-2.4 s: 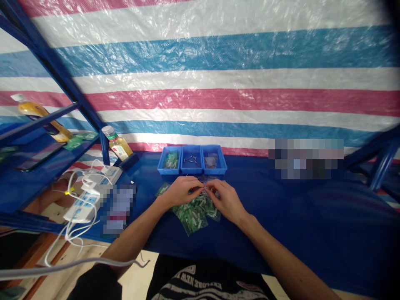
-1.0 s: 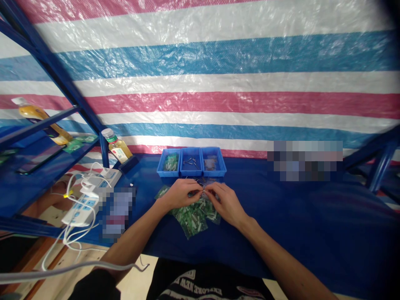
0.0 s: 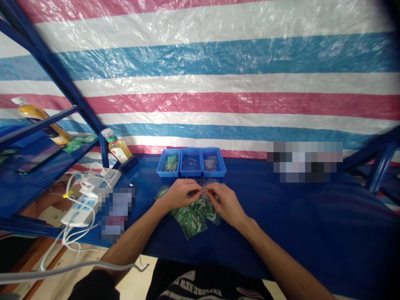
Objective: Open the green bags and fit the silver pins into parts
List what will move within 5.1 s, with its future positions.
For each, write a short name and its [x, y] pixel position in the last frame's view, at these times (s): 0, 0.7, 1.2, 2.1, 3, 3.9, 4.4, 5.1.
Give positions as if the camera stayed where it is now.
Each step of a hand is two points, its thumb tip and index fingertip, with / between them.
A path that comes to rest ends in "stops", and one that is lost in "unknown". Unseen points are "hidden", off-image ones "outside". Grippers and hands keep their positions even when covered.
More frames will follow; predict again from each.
silver pin: [204, 191] [204, 190] [204, 190] [197, 174] hidden hidden hidden hidden
left hand: [201, 193]/[202, 194] [201, 193]/[203, 193] [201, 192]/[202, 193] [193, 177]/[192, 179] [193, 188]/[189, 188] [190, 186]/[190, 186] [198, 191]/[198, 190] [202, 193]/[203, 193]
right hand: [207, 193]/[205, 193] [208, 192]/[206, 193] [208, 191]/[207, 194] [213, 187]/[209, 186] [208, 192]/[206, 193] [206, 193]/[204, 194] [204, 195]/[203, 194] [208, 192]/[205, 193]

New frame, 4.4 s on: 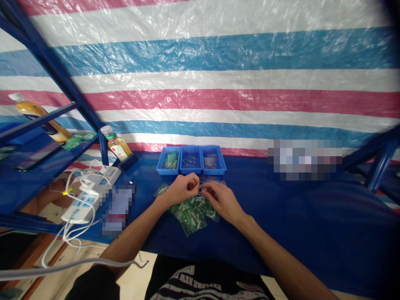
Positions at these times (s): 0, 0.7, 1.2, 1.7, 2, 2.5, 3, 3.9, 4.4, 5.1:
right hand: [204, 192]/[203, 192] [208, 190]/[205, 191] [207, 190]/[204, 191] [208, 191]/[204, 193] [207, 191]/[204, 193] [207, 191]/[204, 193] [207, 190]/[204, 193] [209, 189]/[205, 191] [211, 187]/[209, 191] [212, 185]/[210, 190]

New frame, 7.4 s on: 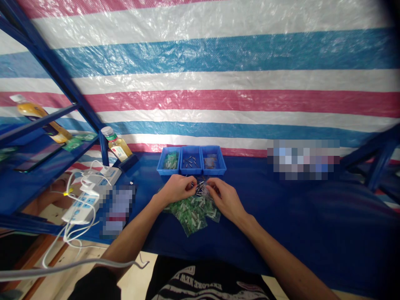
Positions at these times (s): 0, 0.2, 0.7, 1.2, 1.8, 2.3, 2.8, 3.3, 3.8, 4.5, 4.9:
silver pin: [198, 184] [203, 187] [204, 188] [204, 189] [204, 189] [204, 189] [204, 188] [204, 188] [204, 188] [203, 186] [202, 185]
left hand: [194, 188]/[195, 187] [198, 191]/[199, 191] [201, 190]/[202, 192] [200, 192]/[201, 194] [200, 192]/[201, 194] [200, 192]/[200, 194] stops
right hand: [208, 188]/[206, 185] [209, 187]/[206, 184] [209, 189]/[204, 191] [207, 191]/[203, 192] [207, 191]/[204, 193] [207, 190]/[205, 193] [208, 189]/[207, 193] [208, 190]/[205, 188] [209, 188]/[206, 192] [212, 186]/[209, 191] [214, 184]/[212, 190]

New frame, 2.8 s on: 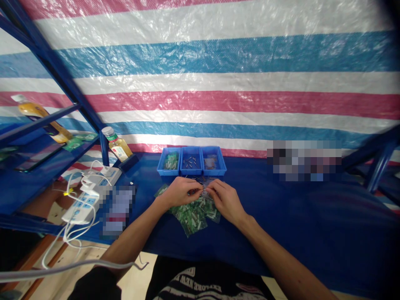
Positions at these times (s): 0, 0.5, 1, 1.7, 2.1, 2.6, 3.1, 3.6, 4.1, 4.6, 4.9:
silver pin: [204, 188] [204, 188] [204, 188] [203, 186] [202, 185] [202, 185] [203, 185] [203, 186] [205, 189] [202, 185] [190, 164]
left hand: [201, 191]/[201, 194] [200, 191]/[200, 193] [201, 191]/[201, 193] [201, 190]/[201, 192] [199, 188]/[199, 191] [199, 188]/[200, 190] [200, 189]/[201, 191] [201, 190]/[202, 190] [204, 192]/[204, 194] [201, 188]/[202, 188] [190, 168]/[190, 166]
right hand: [208, 190]/[207, 194] [208, 191]/[205, 189] [209, 189]/[206, 192] [212, 187]/[209, 191] [214, 184]/[213, 190] [214, 185]/[212, 191] [213, 187]/[211, 193] [211, 188]/[209, 192] [209, 191]/[206, 194] [212, 186]/[211, 188] [211, 187]/[212, 187]

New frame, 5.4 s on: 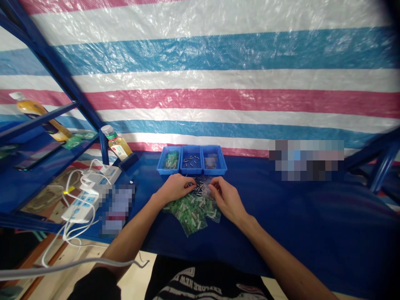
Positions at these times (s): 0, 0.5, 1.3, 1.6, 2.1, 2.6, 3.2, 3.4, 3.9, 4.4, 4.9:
left hand: [194, 187]/[195, 186] [194, 191]/[191, 189] [190, 189]/[190, 188] [192, 190]/[190, 188] [191, 189]/[190, 187] [199, 192]/[198, 191] [202, 192]/[200, 191] [203, 192]/[201, 191] [203, 191]/[202, 188] [201, 191]/[203, 190] [201, 191]/[200, 193]
right hand: [211, 187]/[211, 187] [210, 188]/[210, 189] [208, 188]/[208, 190] [208, 188]/[208, 189] [208, 189]/[207, 190] [207, 192]/[203, 191] [207, 191]/[205, 195] [206, 190]/[204, 196] [209, 189]/[206, 192] stops

